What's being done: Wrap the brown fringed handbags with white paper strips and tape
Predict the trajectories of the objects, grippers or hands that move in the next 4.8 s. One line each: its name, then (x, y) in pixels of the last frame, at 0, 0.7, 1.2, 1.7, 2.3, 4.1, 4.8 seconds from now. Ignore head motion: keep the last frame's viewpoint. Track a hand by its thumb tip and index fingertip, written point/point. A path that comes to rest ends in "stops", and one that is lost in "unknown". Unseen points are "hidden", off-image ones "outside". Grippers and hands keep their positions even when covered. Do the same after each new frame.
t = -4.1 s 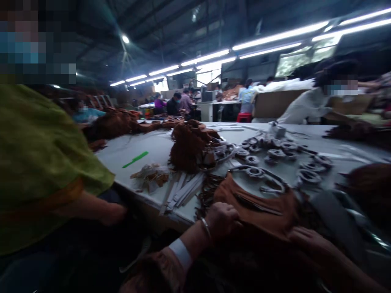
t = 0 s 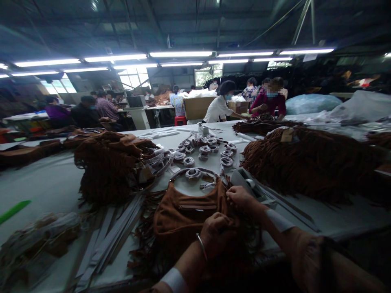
brown fringed handbag: (192, 216) (194, 218) (193, 220) (191, 222) (192, 217) (196, 217) (204, 223)
left hand: (235, 234)/(230, 231) (240, 246)/(233, 237) unknown
right hand: (226, 197)/(225, 201) (223, 221)/(225, 219) unknown

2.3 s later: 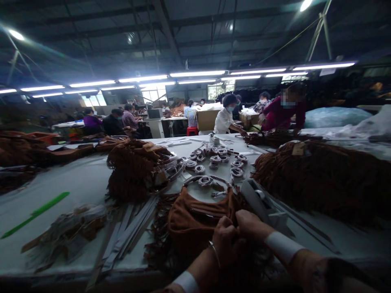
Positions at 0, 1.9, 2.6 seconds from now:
brown fringed handbag: (203, 220) (207, 220) (213, 226)
left hand: (247, 243)/(239, 240) (248, 246)/(241, 246) (200, 246)/(191, 235)
right hand: (240, 230)/(238, 225) (236, 203)/(238, 206) (239, 242)/(242, 244)

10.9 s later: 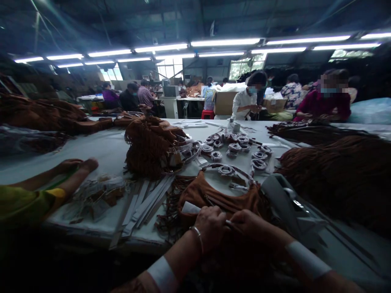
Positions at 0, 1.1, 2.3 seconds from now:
long folded white paper strip: (220, 218) (223, 222) (228, 221)
left hand: (230, 230)/(224, 224) (226, 228)/(222, 220) (232, 249)/(216, 224)
right hand: (227, 229)/(230, 235) (231, 228)/(232, 229) (239, 258)/(223, 222)

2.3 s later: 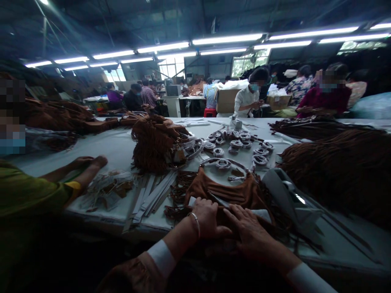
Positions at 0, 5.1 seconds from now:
brown fringed handbag: (227, 203) (231, 213)
left hand: (232, 232)/(217, 212) (217, 244)/(222, 213)
right hand: (239, 241)/(224, 211) (248, 270)/(232, 260)

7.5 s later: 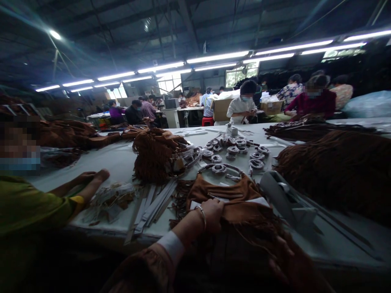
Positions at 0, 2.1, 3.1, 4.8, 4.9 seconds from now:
brown fringed handbag: (231, 210) (220, 202) (222, 204) (223, 209) (223, 209)
long folded white paper strip: (229, 203) (222, 207) (226, 208) stops
short white paper strip: hidden (217, 181) (224, 198) (222, 213) (221, 214)
left hand: (218, 230)/(224, 209) (220, 219)/(221, 208) (221, 228)/(221, 208) (222, 216)/(226, 208) (221, 217)/(227, 212)
right hand: (269, 243)/(265, 243) (215, 182)/(217, 182) (225, 205)/(227, 203) unknown

